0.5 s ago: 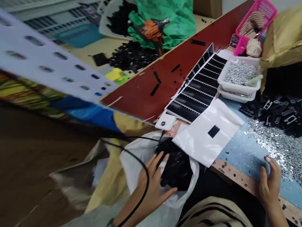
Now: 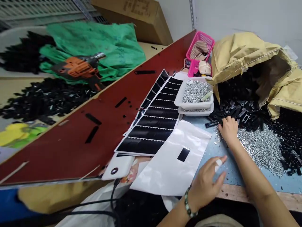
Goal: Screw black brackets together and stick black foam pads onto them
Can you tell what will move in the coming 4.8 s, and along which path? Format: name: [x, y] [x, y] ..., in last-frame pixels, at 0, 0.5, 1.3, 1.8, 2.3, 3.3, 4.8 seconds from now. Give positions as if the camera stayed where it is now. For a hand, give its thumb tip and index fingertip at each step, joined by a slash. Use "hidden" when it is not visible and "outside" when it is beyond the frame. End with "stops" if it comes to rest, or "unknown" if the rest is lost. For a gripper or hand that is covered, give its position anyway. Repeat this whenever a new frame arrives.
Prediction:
black plastic bracket: hidden [225, 142] [240, 143] [234, 152] [235, 167] [229, 165] [229, 165]
black plastic bracket: hidden hidden hidden hidden hidden [244, 132] [235, 148]
left hand: [222, 172]/[227, 157] [235, 135]/[233, 134] [249, 146]/[247, 144] [240, 156]/[237, 156] [235, 164]/[240, 163] [248, 136]/[250, 130] [238, 149]/[238, 150]
right hand: [221, 123]/[223, 123] [271, 127]/[271, 124] [251, 145]/[248, 144] [249, 158]/[248, 149] [246, 156]/[245, 153] [272, 126]/[271, 123] [242, 156]/[244, 152]

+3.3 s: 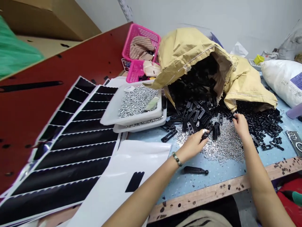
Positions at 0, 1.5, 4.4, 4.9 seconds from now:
black plastic bracket: [205, 136] [200, 155] hidden hidden
left hand: [208, 139]/[211, 133] [201, 156]/[202, 156] unknown
right hand: [232, 121]/[231, 118] [207, 161]/[209, 155] unknown

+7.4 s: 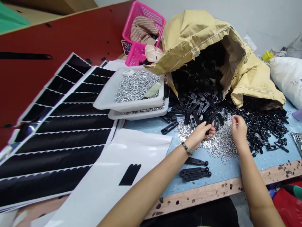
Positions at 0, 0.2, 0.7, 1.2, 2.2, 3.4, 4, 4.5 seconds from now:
black plastic bracket: [209, 127] [214, 127] [207, 136] [203, 145] [202, 148] [201, 157] [199, 159] [197, 164]
left hand: [213, 125]/[215, 127] [214, 132]/[214, 133] [214, 139]/[212, 135] [212, 154]/[207, 145] [205, 148]/[207, 147] [201, 155]/[203, 157] [199, 156]/[202, 157] [207, 143]/[209, 139]
right hand: [231, 121]/[230, 117] [237, 115]/[236, 115] [216, 138]/[212, 138] [216, 146]/[211, 145] [215, 154]/[216, 152] [208, 159]/[205, 157] [207, 162]/[204, 161] [219, 130]/[219, 127]

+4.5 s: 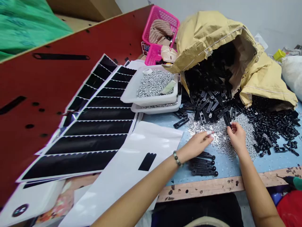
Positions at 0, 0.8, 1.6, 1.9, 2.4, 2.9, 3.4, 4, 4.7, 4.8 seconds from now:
black plastic bracket: [227, 120] [213, 130] [206, 134] [212, 143] [208, 142] [210, 143] [209, 150] [209, 152] [210, 155] [210, 155]
left hand: [215, 138]/[217, 135] [216, 133]/[215, 134] [206, 137]/[206, 137] [211, 144]/[210, 146] [207, 145]/[208, 146] [209, 145]/[210, 147] [209, 150]/[210, 150] [240, 133]/[241, 132] [208, 139]/[212, 140] [204, 148]/[209, 149]
right hand: [226, 127]/[227, 124] [226, 130]/[222, 128] [214, 147]/[215, 147] [224, 147]/[222, 146] [225, 151]/[219, 148] [224, 150]/[220, 146] [217, 156]/[214, 154] [244, 134]/[243, 134] [218, 152]/[215, 153] [216, 152]/[213, 154]

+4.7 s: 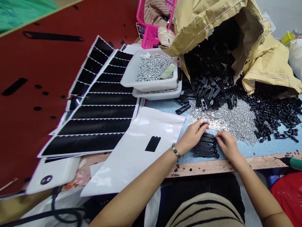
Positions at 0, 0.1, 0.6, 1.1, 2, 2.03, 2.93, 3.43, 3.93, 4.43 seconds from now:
green electric screwdriver: [294, 163] [294, 163] [294, 163] [294, 163] [294, 163] [294, 163] [294, 163] [294, 163] [294, 163] [297, 172]
left hand: [208, 124]/[212, 126] [204, 132]/[209, 134] [207, 140]/[208, 144] [208, 140]/[209, 143] [203, 139]/[205, 138] [202, 143]/[204, 143] [212, 153]/[210, 134] [213, 155]/[209, 134] [212, 153]/[209, 135] [212, 153]/[208, 130]
right hand: [217, 137]/[214, 138] [216, 137]/[212, 139] [213, 138]/[210, 140] [225, 121]/[222, 123] [209, 147]/[207, 149] [209, 148]/[207, 149] [223, 128]/[222, 126] [225, 129]/[223, 130] [214, 148]/[216, 150] outside

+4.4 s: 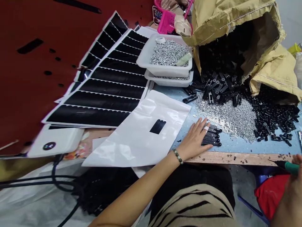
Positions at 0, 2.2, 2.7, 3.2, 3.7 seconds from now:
green electric screwdriver: [292, 168] hidden hidden hidden [257, 142]

